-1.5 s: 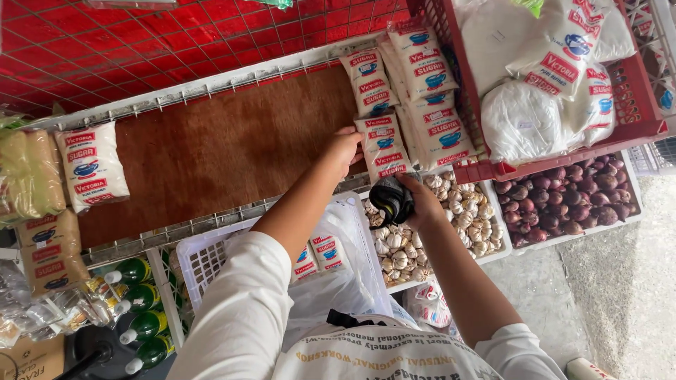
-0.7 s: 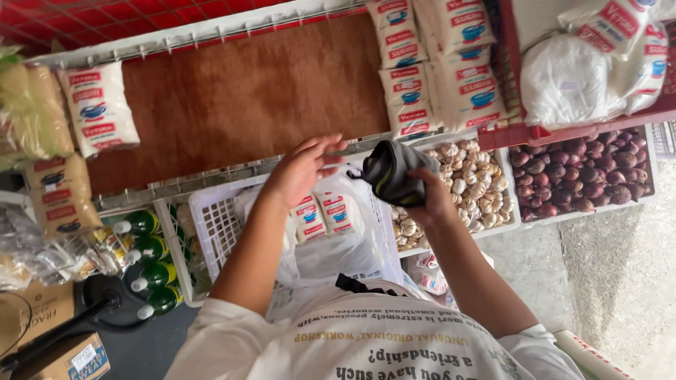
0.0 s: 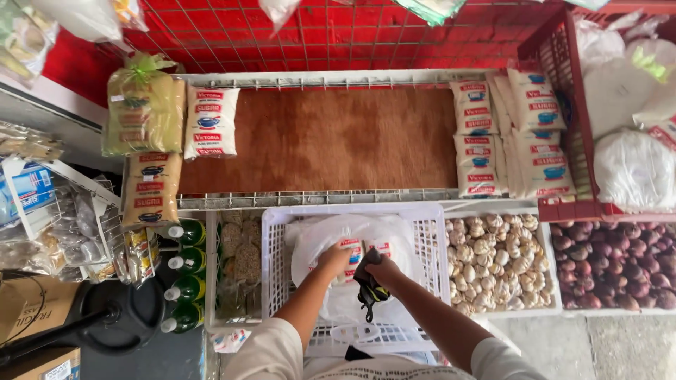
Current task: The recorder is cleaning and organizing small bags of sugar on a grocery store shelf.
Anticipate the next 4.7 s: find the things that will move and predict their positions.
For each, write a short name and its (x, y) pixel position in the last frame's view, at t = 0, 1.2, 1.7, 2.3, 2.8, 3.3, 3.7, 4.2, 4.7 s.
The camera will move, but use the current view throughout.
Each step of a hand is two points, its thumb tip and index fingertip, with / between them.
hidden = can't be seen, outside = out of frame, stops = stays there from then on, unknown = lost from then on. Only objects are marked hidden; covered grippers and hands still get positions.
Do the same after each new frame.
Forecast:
gray cleaning cloth: (370, 279) (376, 264) (374, 270) (446, 198) (371, 228) (437, 254) (428, 253) (426, 240) (383, 285)
small white Victoria sugar bag: (350, 259) (356, 249) (365, 239) (371, 240) (365, 222) (370, 226) (392, 256) (389, 267) (366, 234)
left hand: (353, 250)/(343, 238) (365, 250)/(353, 239) (361, 234)/(368, 243) (362, 238)/(373, 215) (336, 207)/(372, 204) (349, 214)/(371, 196) (385, 244)/(396, 224) (393, 251)/(372, 200) (369, 197)/(365, 193)
right hand: (366, 267)/(366, 262) (375, 253)/(389, 245) (376, 257)/(372, 247) (453, 199)/(448, 182) (362, 269)/(348, 240) (442, 240)/(434, 237) (425, 241)/(408, 225) (410, 236)/(399, 230) (393, 252)/(376, 253)

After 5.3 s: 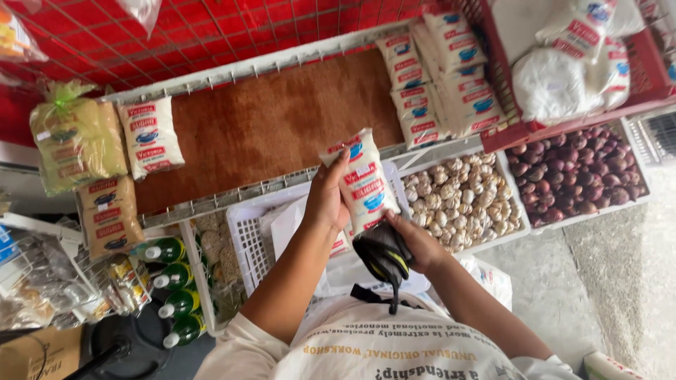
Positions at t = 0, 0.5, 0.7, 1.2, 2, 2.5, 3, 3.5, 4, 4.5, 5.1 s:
gray cleaning cloth: (382, 251) (392, 247) (393, 231) (402, 178) (410, 172) (414, 181) (383, 257) (365, 249) (355, 246) stops
small white Victoria sugar bag: (361, 182) (385, 168) (397, 157) (414, 114) (421, 112) (426, 107) stops
white plastic carrier bag: (306, 232) (306, 232) (306, 232) (306, 232) (306, 232) (306, 232) (306, 232) (306, 232) (306, 232) (328, 223) (345, 233)
left hand: (342, 153)/(350, 144) (361, 135)/(378, 135) (371, 121)/(387, 122) (393, 90)/(394, 95) (401, 100)/(391, 95) (392, 100)/(388, 97) (354, 218)/(359, 228) (328, 216)/(318, 209) (324, 209)/(329, 211) stops
right hand: (391, 214)/(372, 225) (403, 205)/(391, 212) (409, 188)/(396, 203) (421, 139)/(407, 151) (427, 132)/(417, 146) (430, 141)/(415, 154) (364, 239)/(360, 240) (353, 242)/(351, 236) (339, 232)/(345, 226) (344, 226)/(342, 231) (346, 229)/(351, 222)

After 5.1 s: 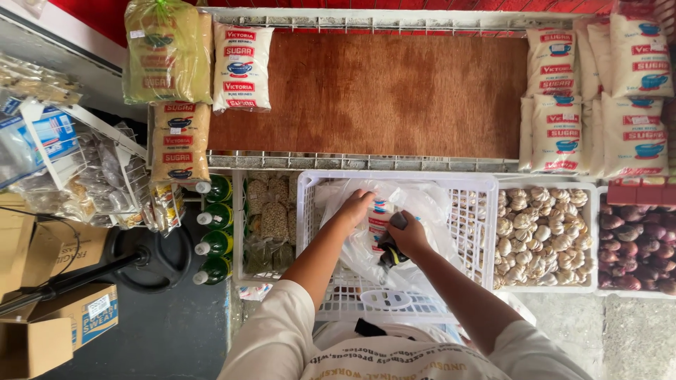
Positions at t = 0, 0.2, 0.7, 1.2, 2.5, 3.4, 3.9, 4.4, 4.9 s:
gray cleaning cloth: (393, 243) (405, 243) (433, 241) (444, 210) (481, 268) (500, 258) (498, 175) (509, 128) (500, 125)
small white Victoria sugar bag: (380, 223) (386, 229) (406, 242) (436, 274) (494, 268) (511, 180) (567, 85) (562, 49) (550, 56)
left hand: (374, 193)/(372, 194) (380, 191)/(376, 194) (391, 199)/(408, 184) (404, 183)/(444, 186) (476, 211)/(489, 189) (456, 133)/(478, 132) (520, 44)/(534, 56) (526, 24)/(527, 30) (522, 41)/(519, 44)
right hand: (387, 224)/(393, 217) (400, 225)/(405, 219) (435, 210)/(431, 206) (425, 234)/(446, 188) (528, 240)/(477, 212) (522, 235)/(491, 213) (527, 141)/(503, 136) (535, 107)/(528, 96) (495, 115)/(518, 82)

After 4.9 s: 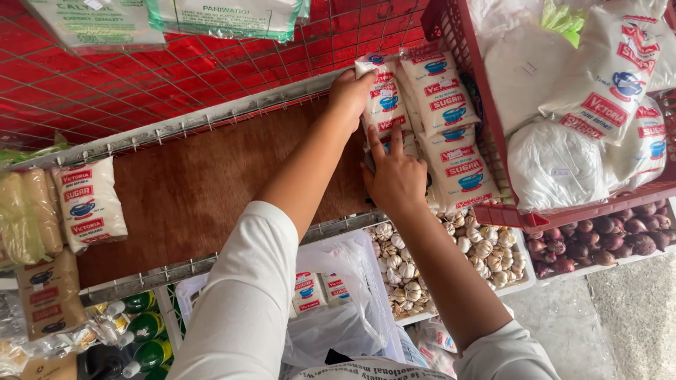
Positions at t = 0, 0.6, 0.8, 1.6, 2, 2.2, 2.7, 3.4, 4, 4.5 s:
gray cleaning cloth: (372, 174) (375, 178) (378, 178) (355, 240) (335, 332) (329, 318) (329, 304) (313, 307) (322, 314) (328, 349)
small white Victoria sugar bag: (306, 293) (306, 293) (306, 293) (306, 293) (306, 293) (306, 293) (306, 293) (281, 291) (290, 304) (281, 326)
left hand: (375, 70)/(377, 71) (368, 74)/(364, 61) (363, 77)/(353, 66) (374, 166)/(362, 125) (316, 306)/(321, 296) (310, 300)/(314, 290) (296, 303)/(297, 274) (290, 305)/(276, 270) (299, 303)/(292, 271) (263, 307)/(297, 287)
right hand: (363, 165)/(372, 127) (371, 167)/(374, 124) (372, 171)/(375, 127) (350, 247)/(353, 222) (325, 329)/(319, 321) (312, 312)/(313, 301) (313, 294)/(316, 281) (295, 296)/(309, 285) (306, 288)/(308, 287) (306, 319)/(307, 295)

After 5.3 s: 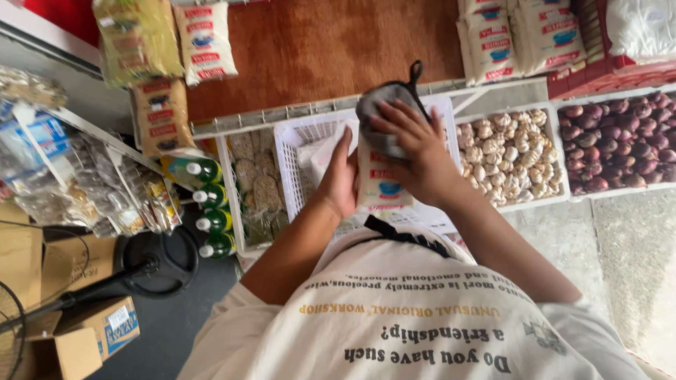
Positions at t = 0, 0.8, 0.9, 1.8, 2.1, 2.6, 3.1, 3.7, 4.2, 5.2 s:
gray cleaning cloth: (389, 118) (411, 174) (419, 182) (465, 159) (473, 123) (515, 129) (467, 195) (487, 158) (473, 124) (475, 134)
small white Victoria sugar bag: (384, 164) (395, 121) (392, 122) (432, 138) (428, 136) (440, 145) (451, 104) (492, 74) (484, 60) (493, 44)
left hand: (348, 128)/(390, 131) (378, 111)/(397, 107) (376, 109)/(392, 100) (418, 134)/(383, 92) (408, 136)/(389, 114) (420, 144)/(430, 142) (431, 113)/(435, 106) (470, 53)/(471, 49) (472, 40)/(469, 36) (437, 59)/(435, 57)
right hand: (388, 170)/(374, 120) (420, 216)/(404, 195) (435, 200)/(419, 186) (488, 115)/(439, 109) (485, 110)/(470, 77) (587, 86)/(537, 94) (463, 167)/(439, 168) (500, 120)/(485, 125) (491, 90)/(475, 100) (478, 109)/(466, 112)

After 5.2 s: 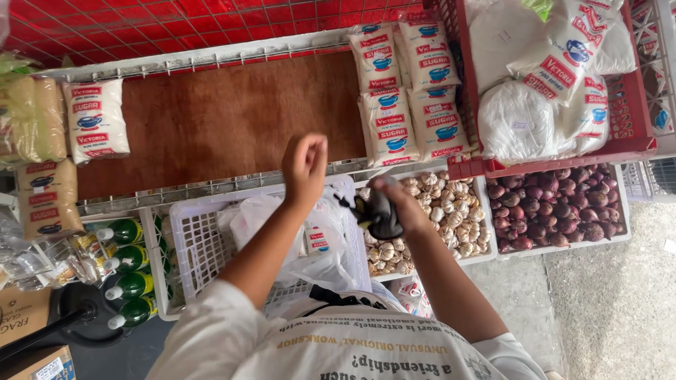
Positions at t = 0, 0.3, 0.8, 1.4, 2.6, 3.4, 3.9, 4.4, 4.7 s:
gray cleaning cloth: (379, 210) (330, 258) (312, 252) (297, 255) (314, 273) (301, 239) (259, 252) (332, 213) (267, 233)
small white Victoria sugar bag: hidden hidden (290, 232) (277, 248) (281, 247) (271, 247) (277, 259) (298, 252) (286, 240)
left hand: (325, 143)/(322, 141) (297, 242)/(296, 237) (281, 246)/(274, 240) (264, 255)/(261, 229) (249, 242)/(248, 220) (233, 234)/(282, 222) (229, 228)/(285, 214) (265, 237)/(308, 227) (256, 218)/(296, 206)
right hand: (379, 184)/(371, 185) (321, 252)/(310, 250) (304, 243)/(298, 231) (281, 246)/(289, 236) (293, 247)/(291, 241) (322, 247)/(313, 221) (243, 283)/(228, 249) (321, 206)/(318, 191) (274, 264)/(257, 232)

